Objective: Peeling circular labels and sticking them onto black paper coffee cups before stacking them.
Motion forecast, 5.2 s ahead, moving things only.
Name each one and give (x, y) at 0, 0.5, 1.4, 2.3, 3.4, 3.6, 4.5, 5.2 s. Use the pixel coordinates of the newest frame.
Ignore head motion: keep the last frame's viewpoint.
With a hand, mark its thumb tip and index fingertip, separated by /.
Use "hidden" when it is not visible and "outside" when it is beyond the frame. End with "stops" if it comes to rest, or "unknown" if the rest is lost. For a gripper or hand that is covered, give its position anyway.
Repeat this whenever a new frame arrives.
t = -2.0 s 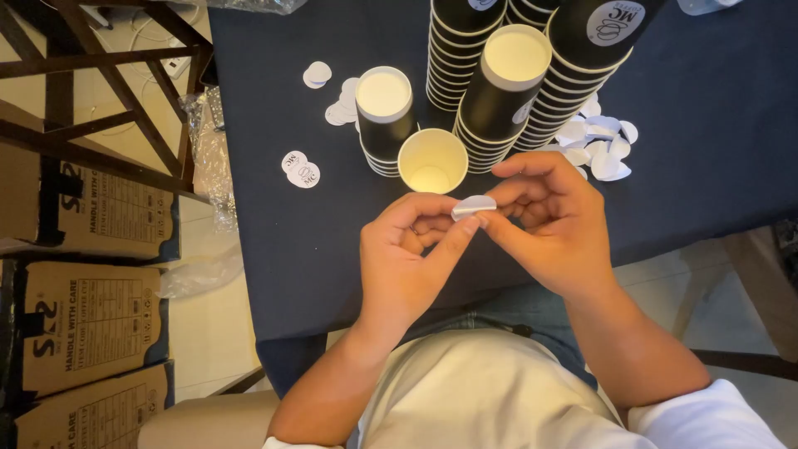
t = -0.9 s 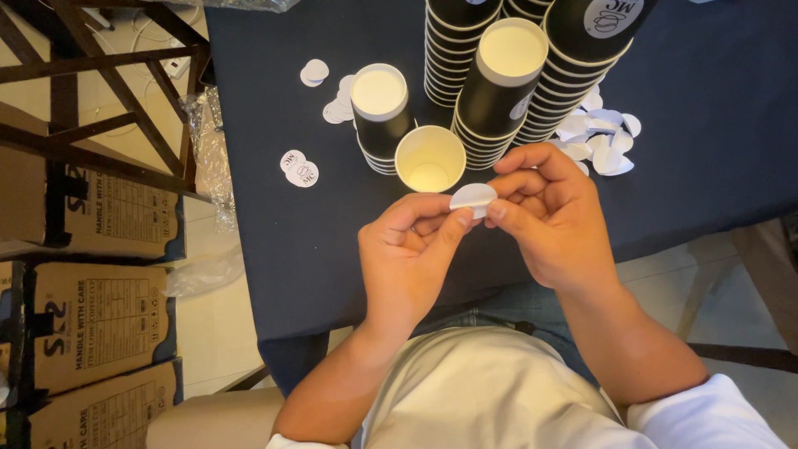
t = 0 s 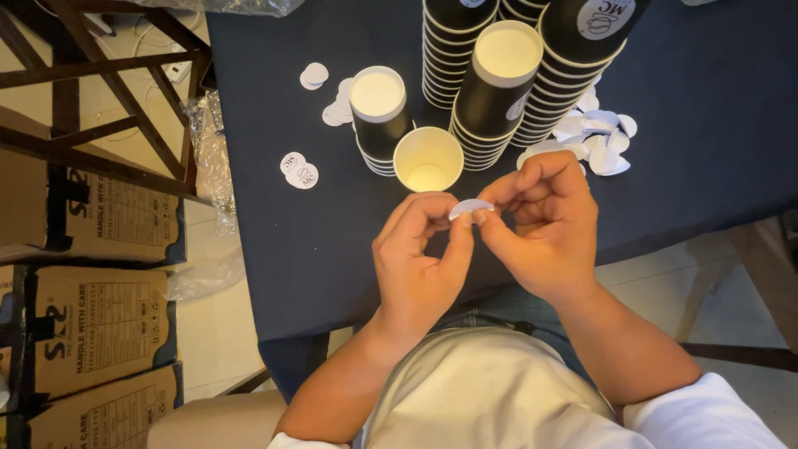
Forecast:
black paper cup: (429, 163) (429, 163) (443, 183) (436, 206) (441, 194) stops
round white MC logo sticker: (471, 208) (477, 232) (486, 201) (462, 210) (457, 208) (455, 203) (446, 199) (446, 196)
left hand: (463, 213)/(463, 215) (467, 227)/(474, 223) (462, 206)/(419, 159) (426, 193)/(428, 165) (426, 188)/(433, 161) (429, 189)/(435, 161) (439, 196)/(433, 166) (435, 193)/(434, 161)
right hand: (478, 209)/(517, 185) (496, 208)/(468, 187) (488, 196)/(485, 190) (466, 201)/(470, 193) (465, 199)/(475, 197) (464, 196)/(473, 195) (468, 191)/(467, 180) (501, 182)/(508, 165)

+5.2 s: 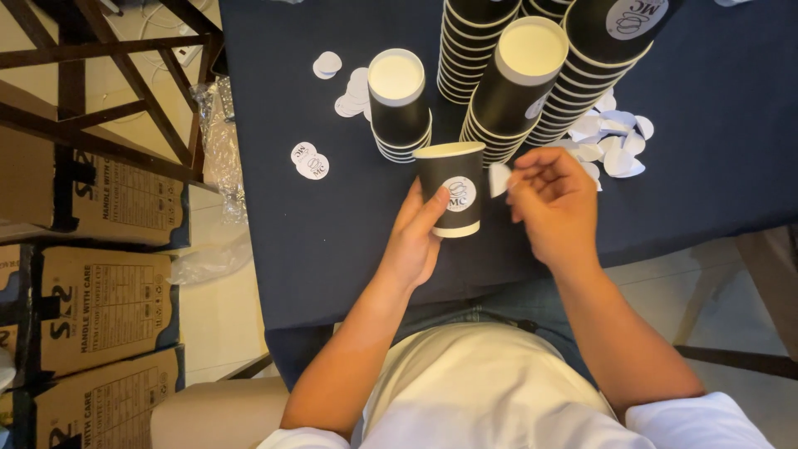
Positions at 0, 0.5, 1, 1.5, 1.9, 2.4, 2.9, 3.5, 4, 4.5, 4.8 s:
black paper cup: (453, 188) (454, 188) (467, 202) (456, 181) (541, 144) (529, 42) (519, 61) stops
black paper cup: (398, 96) (398, 96) (398, 96) (398, 96) (398, 96) (398, 96) (412, 109) (437, 129) (416, 121) (460, 116) (496, 186)
short stack of black paper cups: (400, 130) (400, 130) (400, 130) (400, 130) (400, 130) (400, 130) (413, 135) (421, 157) (409, 152) (408, 152) (417, 132)
round white MC logo sticker: (458, 193) (459, 194) (464, 216) (467, 215) (537, 184) (526, 139) (515, 99) stops
white sticker backing paper: (500, 180) (551, 158) hidden hidden hidden hidden hidden hidden hidden hidden hidden
left hand: (448, 190)/(447, 157) (447, 193)/(446, 155) (453, 213)/(463, 171) (452, 216)/(438, 160) (472, 218)/(453, 157) (417, 153)/(347, 95) (435, 151)/(390, 99) (437, 190)/(413, 109) (436, 181)/(393, 98) (426, 192)/(383, 110) (332, 180)/(324, 154)
right hand: (513, 181)/(522, 165) (541, 171)/(553, 157) (488, 202)/(504, 131) (486, 214)/(467, 178) (583, 173)/(611, 78) (523, 67)/outside (506, 85)/(536, 26) (419, 159)/(446, 63) (415, 145)/(442, 54) (482, 161)/(527, 56) (532, 209)/(551, 145)

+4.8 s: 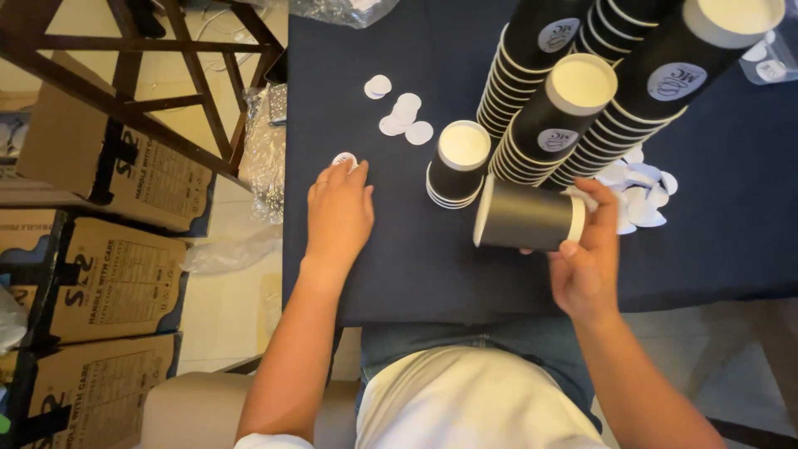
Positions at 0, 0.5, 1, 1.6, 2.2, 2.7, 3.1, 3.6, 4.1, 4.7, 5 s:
black paper cup: (529, 217) (484, 227) (470, 225) (474, 212) stops
round white MC logo sticker: (364, 183) (383, 196) (387, 187) (438, 233) (501, 255) (509, 253) (516, 255) stops
left hand: (367, 192)/(364, 167) (384, 205)/(383, 176) (384, 190)/(386, 184) (440, 232)/(436, 225) (498, 277)/(494, 259) (511, 267)/(509, 245) (515, 267)/(515, 246) (515, 270)/(516, 246) (516, 271)/(516, 248) (515, 271)/(515, 250) (510, 269)/(512, 248)
right hand: (560, 243)/(584, 187) (494, 278)/(516, 237) (465, 265)/(480, 206) (484, 267)/(525, 243) (500, 268)/(506, 263) (509, 263)/(508, 263) stops

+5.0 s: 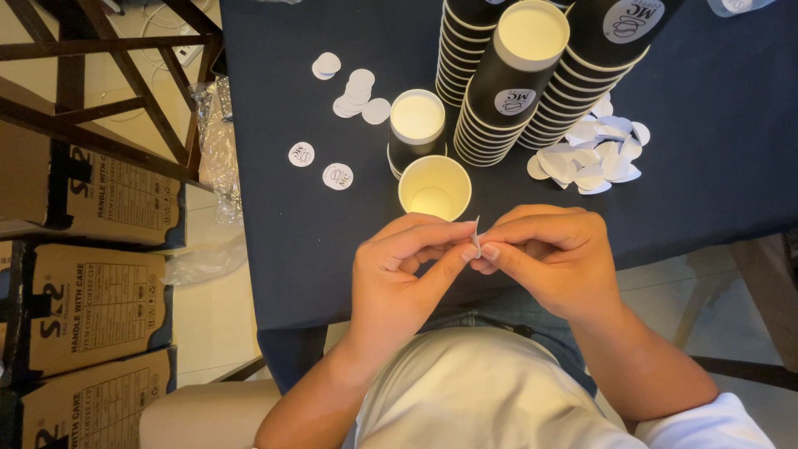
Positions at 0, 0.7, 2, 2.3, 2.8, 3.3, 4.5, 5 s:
round white MC logo sticker: (478, 236) (480, 235) (473, 233) (469, 233) (475, 234) (483, 234) (479, 236) (478, 260)
left hand: (475, 247)/(474, 226) (478, 249)/(475, 227) (458, 240)/(450, 211) (461, 240)/(447, 213) (464, 235)/(468, 206) (486, 248)/(469, 221) (483, 253)/(469, 235) (473, 267)/(471, 263)
right hand: (478, 242)/(474, 245) (483, 246)/(480, 246) (469, 255)/(486, 235) (481, 240)/(480, 236) (509, 232)/(492, 235) (503, 231)/(520, 199) (496, 236)/(522, 208) (492, 261)/(524, 233)

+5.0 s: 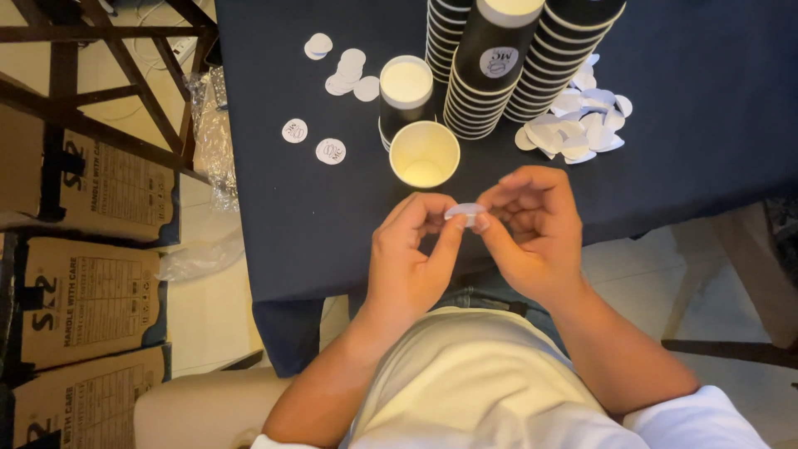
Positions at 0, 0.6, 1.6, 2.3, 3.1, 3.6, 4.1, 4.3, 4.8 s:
black paper cup: (424, 156) (424, 156) (424, 156) (436, 192) (425, 200) stops
round white MC logo sticker: (465, 212) (471, 212) (475, 211) (471, 200) (440, 211) stops
left hand: (460, 217)/(458, 213) (462, 219)/(462, 220) (463, 222)/(433, 178) (417, 193)/(415, 161) (414, 197)/(413, 162) (435, 209)/(420, 168) (421, 202)/(415, 168) stops
right hand: (479, 215)/(509, 185) (477, 213)/(491, 199) (478, 210)/(463, 188) (479, 195)/(477, 195) (445, 209)/(450, 207) (443, 209)/(447, 206) (450, 204)/(445, 203) (448, 207)/(444, 206) (481, 185)/(479, 185)

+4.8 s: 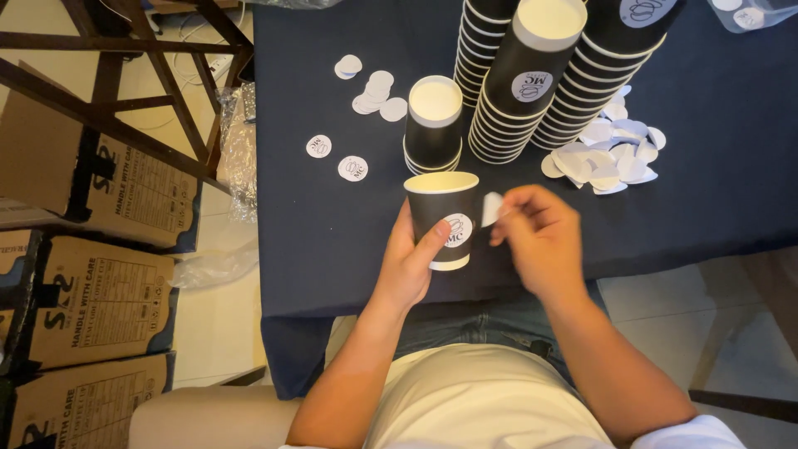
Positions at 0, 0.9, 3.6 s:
black paper cup: (444, 220) (450, 215) (578, 149)
round white MC logo sticker: (455, 229) (463, 227) (543, 168)
left hand: (446, 224)/(438, 184) (452, 225)/(442, 184) (726, 346)/(663, 222)
right hand: (504, 208)/(503, 208) (458, 242)/(469, 189) (546, 177)/(598, 133)

